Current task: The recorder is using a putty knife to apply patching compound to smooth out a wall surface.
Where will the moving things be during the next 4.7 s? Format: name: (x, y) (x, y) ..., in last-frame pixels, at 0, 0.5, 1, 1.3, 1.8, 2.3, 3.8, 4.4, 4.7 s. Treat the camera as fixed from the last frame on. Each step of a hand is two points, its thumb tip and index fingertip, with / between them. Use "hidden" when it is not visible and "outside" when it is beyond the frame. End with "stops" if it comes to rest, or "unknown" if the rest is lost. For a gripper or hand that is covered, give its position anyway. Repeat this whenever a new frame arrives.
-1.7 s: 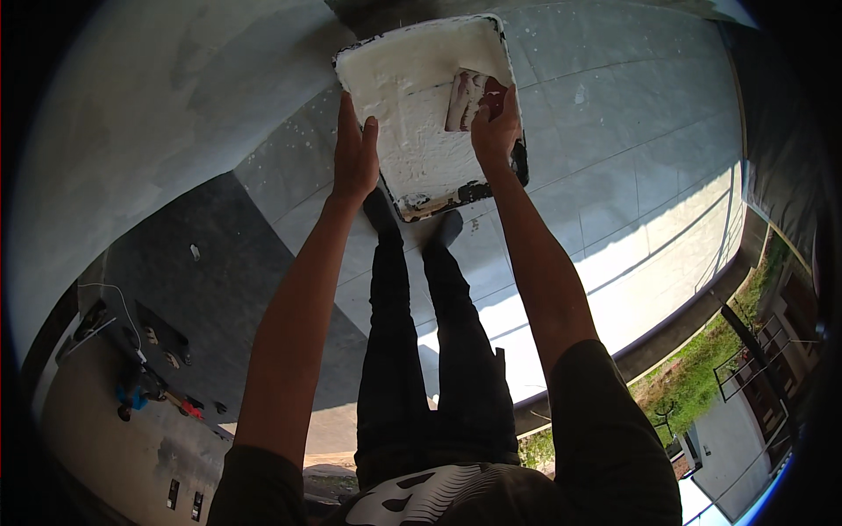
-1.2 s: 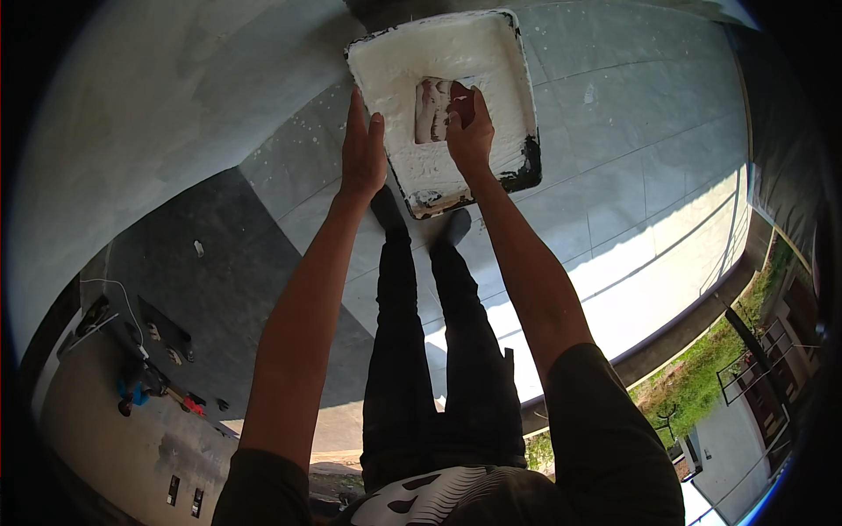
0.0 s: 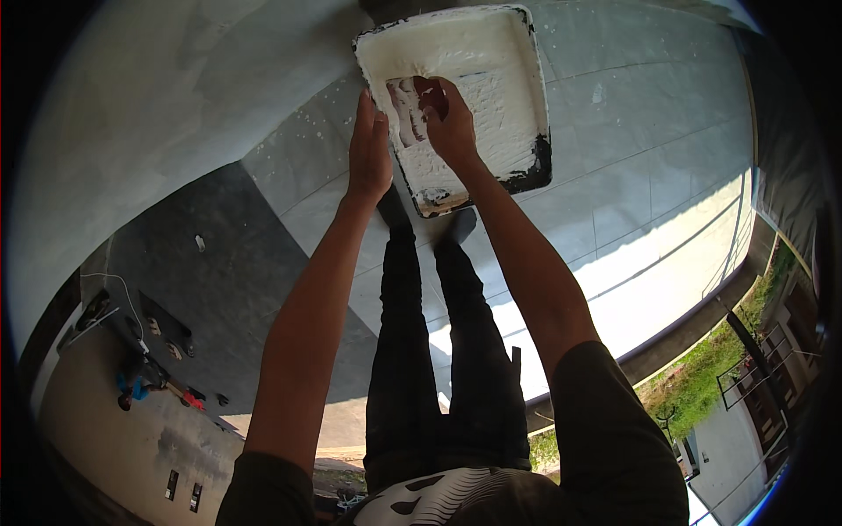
red-handled putty knife: (412, 108) (427, 97) (420, 101) (427, 103) (430, 104) (432, 111) (583, 138) (195, 448) hidden
right hand: (429, 110)/(435, 80) (440, 103)/(455, 78) (431, 107)/(446, 82) (439, 107)/(454, 83) (442, 109)/(456, 84) (446, 116)/(459, 94) (591, 202)/(600, 163) (257, 479)/(210, 437) unknown

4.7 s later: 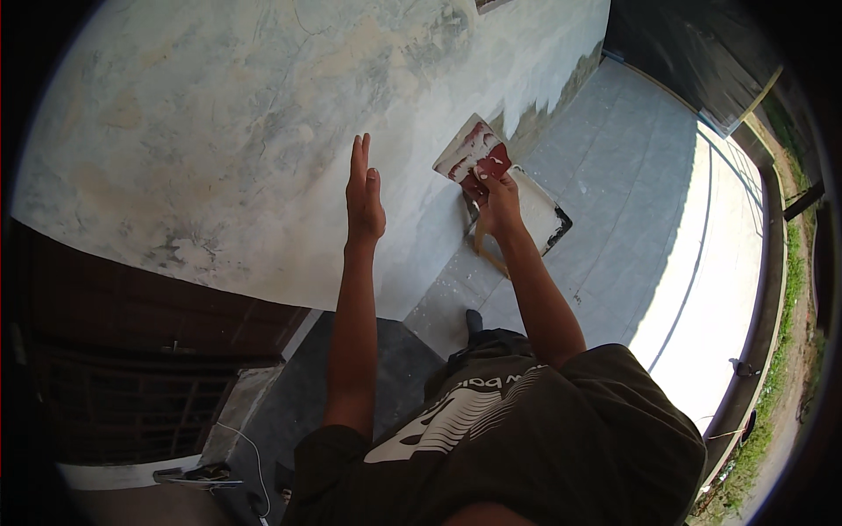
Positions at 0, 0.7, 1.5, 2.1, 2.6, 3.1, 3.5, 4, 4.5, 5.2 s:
red-handled putty knife: (472, 155) (416, 105) (394, 110) (423, 116) (372, 175) (359, 186) (405, 139) (364, 185) (351, 172) (408, 90)
left hand: (363, 154)/(365, 150) (341, 147)/(332, 110) (356, 142)/(352, 102) (348, 144)/(340, 106) (345, 140)/(340, 104) (339, 135)/(335, 100) (339, 134)/(335, 100) stops
right hand: (478, 170)/(477, 160) (416, 124)/(421, 113) (390, 137)/(394, 115) (422, 137)/(424, 125) (382, 184)/(380, 170) (372, 201)/(370, 181) (405, 159)/(407, 144) (379, 201)/(375, 177) (366, 193)/(362, 168) (403, 116)/(410, 94)

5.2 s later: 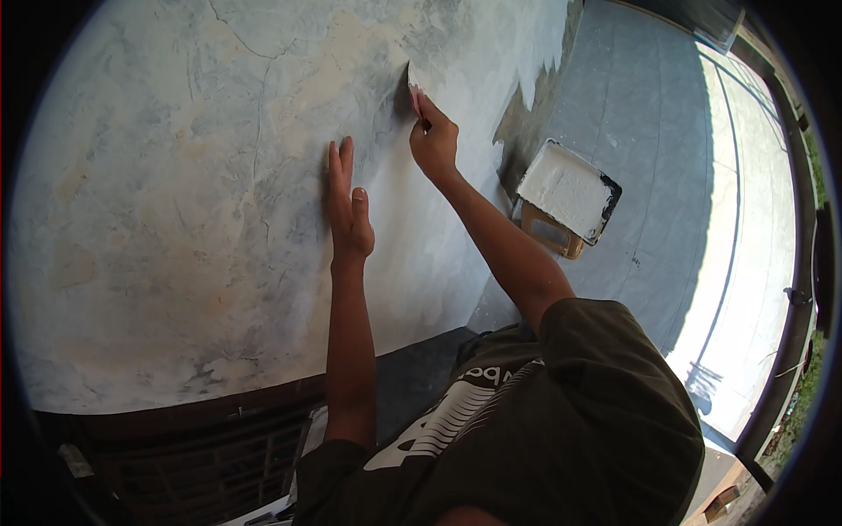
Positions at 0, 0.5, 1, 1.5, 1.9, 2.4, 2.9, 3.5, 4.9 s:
red-handled putty knife: (414, 92) (441, 189) (396, 226) (424, 88) (430, 201) (401, 218) (432, 83) (445, 94) (449, 103)
right hand: (419, 124)/(419, 96) (448, 209)/(442, 188) (422, 234)/(409, 210) (430, 119)/(429, 90) (446, 213)/(434, 191) (429, 226)/(412, 205) (435, 111)/(433, 84) (440, 130)/(438, 101) (445, 135)/(445, 110)

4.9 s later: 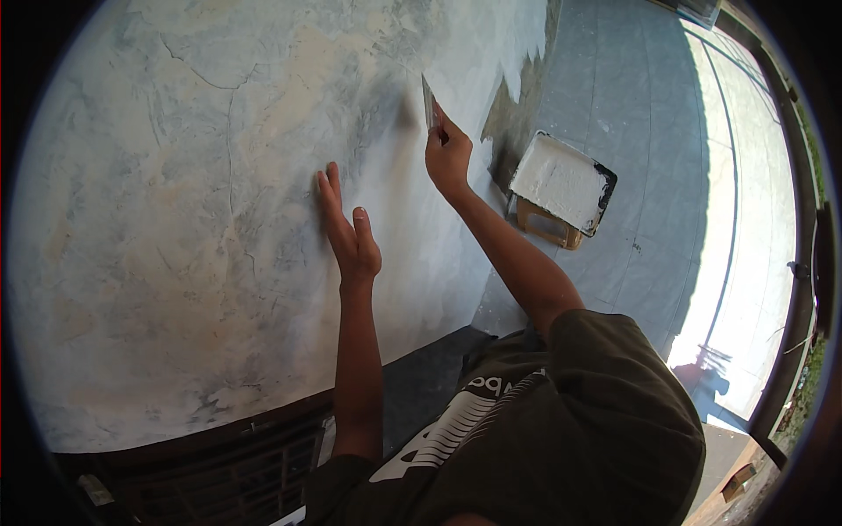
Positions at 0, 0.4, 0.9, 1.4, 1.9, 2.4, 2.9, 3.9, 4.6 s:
red-handled putty knife: (432, 107) (410, 211) (385, 108) (392, 98) (428, 180) (355, 178) (346, 165) (358, 188) (360, 249)
right hand: (429, 140)/(428, 113) (429, 226)/(416, 204) (389, 151)/(383, 119) (396, 143)/(392, 112) (433, 196)/(431, 171) (376, 215)/(362, 184) (358, 206)/(347, 174) (382, 217)/(361, 192) (385, 267)/(372, 244)

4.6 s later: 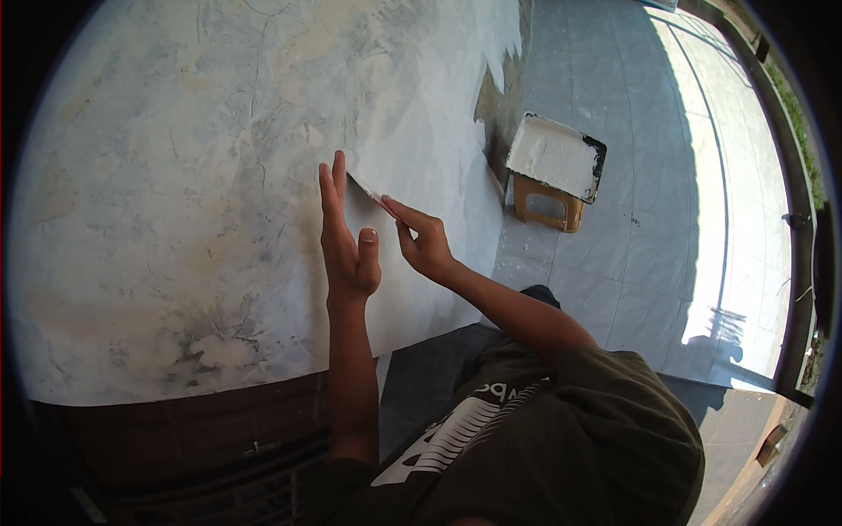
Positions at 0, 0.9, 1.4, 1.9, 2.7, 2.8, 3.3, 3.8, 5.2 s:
red-handled putty knife: (374, 196) (390, 180) (362, 193) (416, 83) (361, 99) (339, 156) (417, 85) (421, 179) (428, 152)
left hand: (371, 228)/(317, 163) (385, 202)/(330, 148) (378, 211)/(322, 150) unknown
right hand: (399, 217)/(387, 189) (415, 193)/(402, 166) (381, 205)/(361, 177) (421, 108)/(418, 79) (369, 139)/(362, 106) (368, 194)/(349, 169) (424, 108)/(419, 79) (428, 190)/(423, 165) (422, 179)/(419, 153)

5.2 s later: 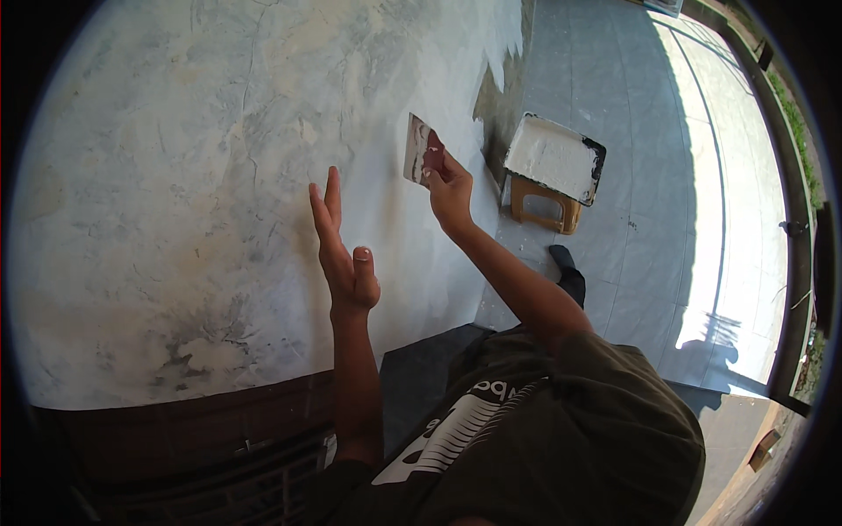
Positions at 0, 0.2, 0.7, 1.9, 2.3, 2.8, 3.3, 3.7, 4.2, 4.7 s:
red-handled putty knife: (424, 151) (339, 131) (413, 166) (347, 237) (403, 103) (397, 181) (349, 253) (414, 104) (379, 195) (336, 219)
left hand: (364, 251)/(306, 184) (364, 263)/(301, 182) (352, 270)/(298, 195) (351, 294)/(292, 217) unknown
right hand: (417, 179)/(415, 152) (361, 172)/(346, 139) (424, 190)/(419, 163) (377, 251)/(354, 234) (416, 128)/(415, 101) (406, 196)/(404, 171) (376, 261)/(360, 238) (418, 122)/(419, 104) (396, 208)/(388, 186) (368, 241)/(351, 217)

